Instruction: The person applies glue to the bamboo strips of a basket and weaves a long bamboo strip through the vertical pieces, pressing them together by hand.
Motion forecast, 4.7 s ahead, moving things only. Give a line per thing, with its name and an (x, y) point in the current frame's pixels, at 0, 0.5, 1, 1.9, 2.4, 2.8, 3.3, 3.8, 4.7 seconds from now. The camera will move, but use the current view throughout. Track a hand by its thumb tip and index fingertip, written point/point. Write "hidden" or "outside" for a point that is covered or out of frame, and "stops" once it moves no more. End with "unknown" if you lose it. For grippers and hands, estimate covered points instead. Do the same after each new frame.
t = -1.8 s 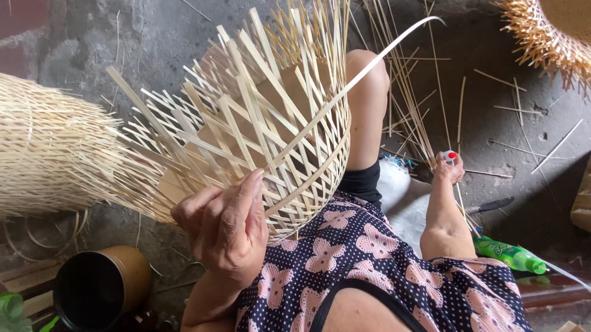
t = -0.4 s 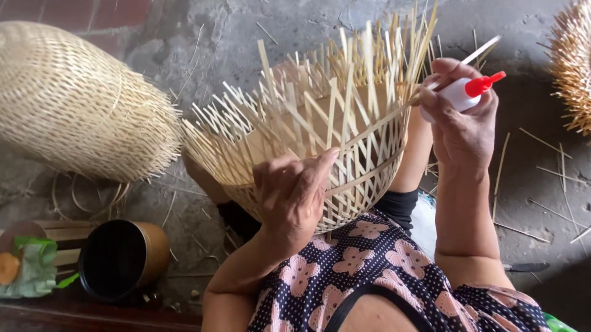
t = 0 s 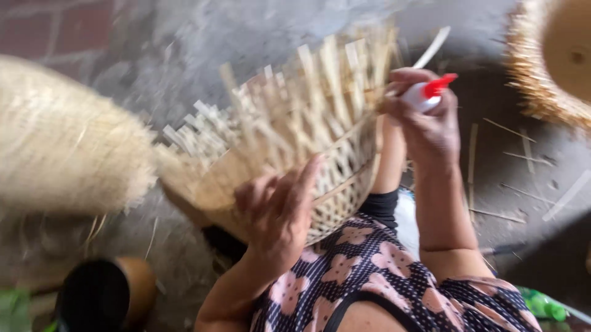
unfinished woven bamboo basket: (286, 148) (277, 147) (317, 157) (293, 164) (295, 139) (293, 142) stops
white glue bottle with red nozzle: (425, 95) (396, 144) (372, 149) (450, 79) (408, 131) (393, 138) (392, 137) (393, 135) (388, 142)
long thin bamboo strip: (388, 92) (379, 90) (385, 96) (380, 103) (388, 88) (389, 89) (381, 95) (383, 94) (385, 99)
left hand: (307, 176)/(311, 161) (304, 165)/(303, 154) (301, 176)/(301, 161) (309, 182)/(302, 162) (312, 165)/(310, 148) (314, 172)/(313, 147) (315, 170)/(310, 154) (311, 170)/(310, 151) (315, 176)/(313, 160)
right hand: (387, 104)/(398, 76) (369, 166)/(384, 127) (360, 171)/(361, 131) (428, 112)/(431, 69) (410, 151)/(407, 118) (396, 150)/(393, 121) (394, 151)/(402, 125) (406, 136)/(400, 116) (398, 146)/(396, 124)

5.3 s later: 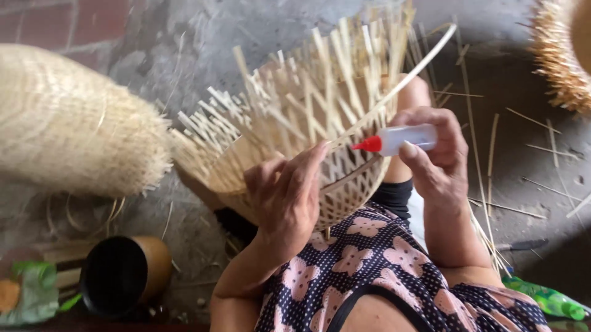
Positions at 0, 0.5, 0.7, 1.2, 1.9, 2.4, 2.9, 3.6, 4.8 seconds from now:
unfinished woven bamboo basket: (295, 134) (297, 132) (295, 133) (294, 130) (289, 129) (314, 124) (350, 122) (320, 132) (305, 116)
white glue bottle with red nozzle: (402, 140) (397, 147) (398, 149) (396, 151) (388, 154) (447, 106) (502, 134) (462, 196) (484, 182)
long thin bamboo strip: (397, 89) (403, 90) (399, 90) (397, 88) (395, 86) (419, 65) (436, 62) (385, 94) (424, 81)
left hand: (323, 164)/(317, 146) (326, 165)/(326, 142) (324, 166)/(326, 143) (328, 167)/(327, 143) (326, 163)/(322, 138) (317, 158)/(325, 136) (336, 152)/(335, 135) (288, 182)/(282, 166) (336, 157)/(330, 139)
right hand: (405, 146)/(413, 126) (388, 156)/(403, 130) (383, 152)/(399, 136) (377, 153)/(396, 138) (366, 158)/(384, 144) (453, 119)/(471, 92) (492, 136)/(509, 128) (459, 194)/(470, 188) (385, 120)/(392, 98)

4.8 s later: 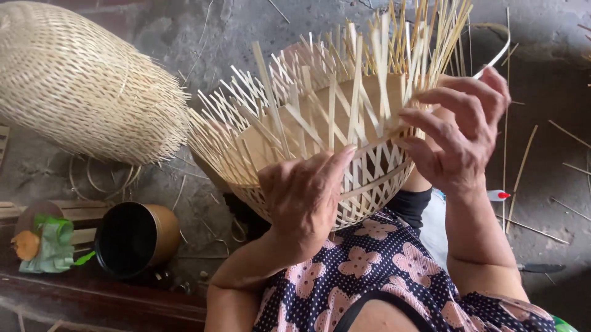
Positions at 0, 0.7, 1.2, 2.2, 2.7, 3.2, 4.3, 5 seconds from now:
unfinished woven bamboo basket: (319, 124) (317, 129) (316, 131) (320, 130) (329, 130) (328, 131) stops
long thin bamboo strip: (443, 97) (448, 95) (447, 90) (453, 118) (487, 111) (482, 147) (478, 149) (475, 150)
left hand: (346, 165)/(340, 151) (346, 165)/(341, 154) (337, 168)/(322, 155) (348, 167)/(338, 156) (340, 164)/(336, 158) (342, 165)/(339, 157) (339, 166)/(339, 161) (340, 168)/(338, 164)
right hand: (401, 131)/(409, 110) (368, 151)/(377, 140) (372, 147)/(378, 139) (432, 122)/(443, 107) (375, 137)/(384, 116) (392, 127)/(404, 112) (365, 156)/(362, 131) (357, 153)/(364, 130)

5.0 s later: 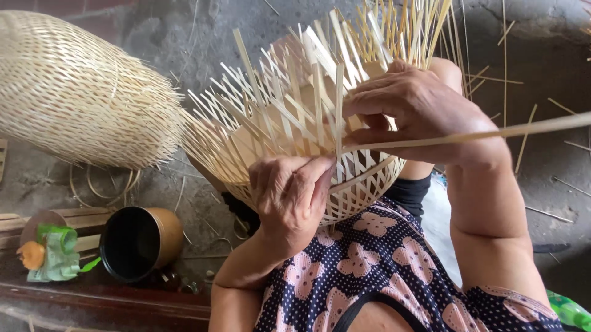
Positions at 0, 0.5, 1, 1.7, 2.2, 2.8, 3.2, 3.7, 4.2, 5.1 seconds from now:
unfinished woven bamboo basket: (309, 124) (305, 127) (303, 130) (287, 139) (302, 132) (305, 129) (301, 133) (297, 135) (306, 145) (300, 150)
long thin bamboo strip: (466, 137) (464, 134) (461, 168) (457, 92) (439, 70) (457, 93) (435, 98) (433, 101) (440, 105) (445, 105)
left hand: (329, 163)/(325, 160) (332, 163)/(326, 160) (331, 163)/(326, 161) (331, 175)/(322, 168) (337, 171)/(326, 164) (331, 164)/(320, 162) (332, 167)/(321, 162) (332, 164)/(323, 147) (320, 168)/(304, 150) (328, 163)/(297, 142)
right hand: (345, 147)/(351, 122) (349, 147)/(368, 132) (351, 146)/(357, 140) (373, 167)/(376, 154) (377, 139)/(394, 127) (363, 147)/(370, 134) (417, 161)/(422, 142) (389, 187)/(381, 146) (334, 155)/(328, 126) (337, 159)/(334, 145)

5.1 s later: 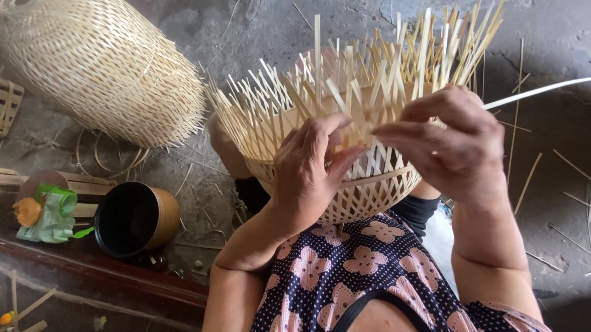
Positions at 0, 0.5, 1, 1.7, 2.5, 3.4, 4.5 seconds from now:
unfinished woven bamboo basket: (342, 129) (344, 126) (341, 129) (339, 132) (336, 133) (337, 136) (332, 136)
long thin bamboo strip: (489, 106) (493, 107) (488, 106) (490, 98) (483, 102) (491, 104) (503, 98)
left hand: (362, 148)/(344, 119) (346, 164)/(330, 148) (349, 154)/(329, 123) (347, 151)/(307, 115) (333, 149)/(306, 123) (331, 156)/(318, 145) (317, 167)/(304, 163)
right hand: (374, 144)/(378, 128) (380, 140)/(389, 129) (362, 149)/(360, 137) (357, 144)/(364, 134) (347, 150)/(346, 141) (334, 156)/(352, 135) (340, 138)/(362, 100)

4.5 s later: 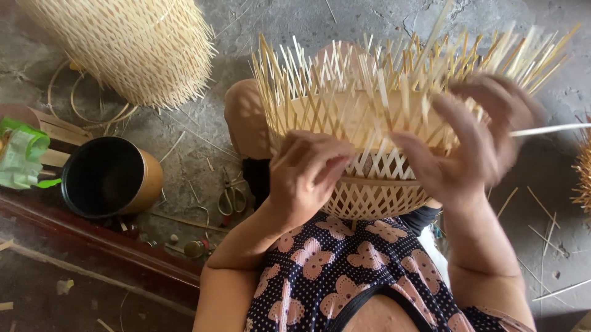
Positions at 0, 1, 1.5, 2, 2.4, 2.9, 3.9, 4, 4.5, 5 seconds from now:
unfinished woven bamboo basket: (379, 129) (380, 117) (372, 119) (379, 123) (378, 122) (371, 121) (380, 128) (383, 126) (394, 124) (398, 114)
long thin bamboo strip: (517, 133) (495, 132) (485, 132) (491, 134) (492, 134) (489, 134) (529, 129) stops
left hand: (352, 158)/(344, 150) (355, 152)/(350, 140) (357, 146)/(354, 130) (354, 195)/(354, 156) (351, 195)/(352, 154) (348, 188)/(339, 149) (273, 146)/(262, 130) (261, 132)/(242, 109) (287, 111)/(268, 75) (339, 147)/(338, 136)
right hand: (392, 131)/(434, 96) (391, 190)/(424, 146) (387, 198)/(418, 145) (368, 158)/(362, 143) (381, 158)/(366, 144) (392, 193)/(399, 161) (516, 138)/(503, 142) (502, 132)/(496, 118) (512, 137)/(508, 110) (529, 136)/(518, 126)

